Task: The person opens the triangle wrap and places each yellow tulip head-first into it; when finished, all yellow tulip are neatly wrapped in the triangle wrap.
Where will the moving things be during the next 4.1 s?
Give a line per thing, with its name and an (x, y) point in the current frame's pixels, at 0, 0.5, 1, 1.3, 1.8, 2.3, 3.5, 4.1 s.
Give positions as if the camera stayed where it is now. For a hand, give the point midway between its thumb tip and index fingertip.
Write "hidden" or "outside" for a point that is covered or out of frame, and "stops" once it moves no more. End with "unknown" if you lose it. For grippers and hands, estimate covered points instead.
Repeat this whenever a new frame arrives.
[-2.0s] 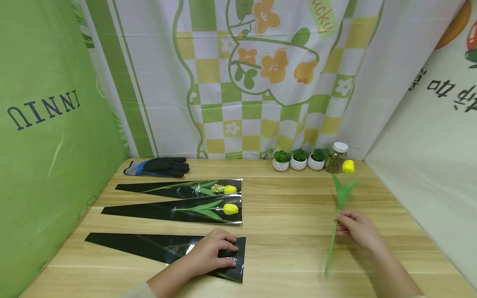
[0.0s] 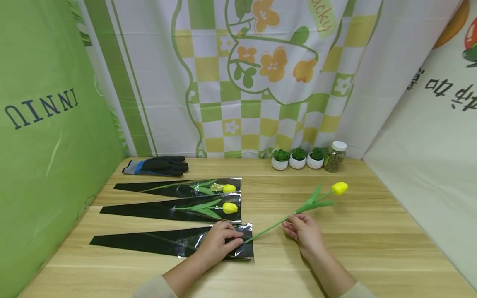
yellow tulip with green stem: (300, 211) (289, 218) (287, 221) (283, 220) (281, 224) (281, 225) (270, 240) (259, 241)
right hand: (292, 215) (280, 223) (277, 224) (276, 225) (277, 230) (285, 218) (274, 238) (263, 239)

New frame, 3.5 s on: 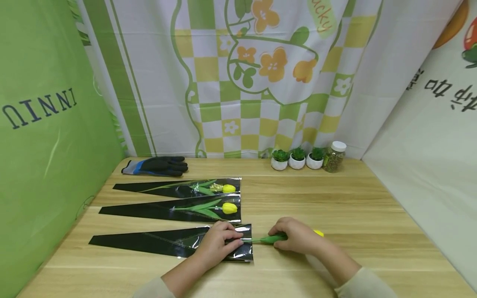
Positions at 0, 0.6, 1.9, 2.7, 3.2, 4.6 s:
yellow tulip with green stem: (270, 240) (259, 241) (256, 242) (226, 243) (214, 244) hidden
right hand: (274, 239) (263, 240) (300, 238) (271, 242) (261, 242) unknown

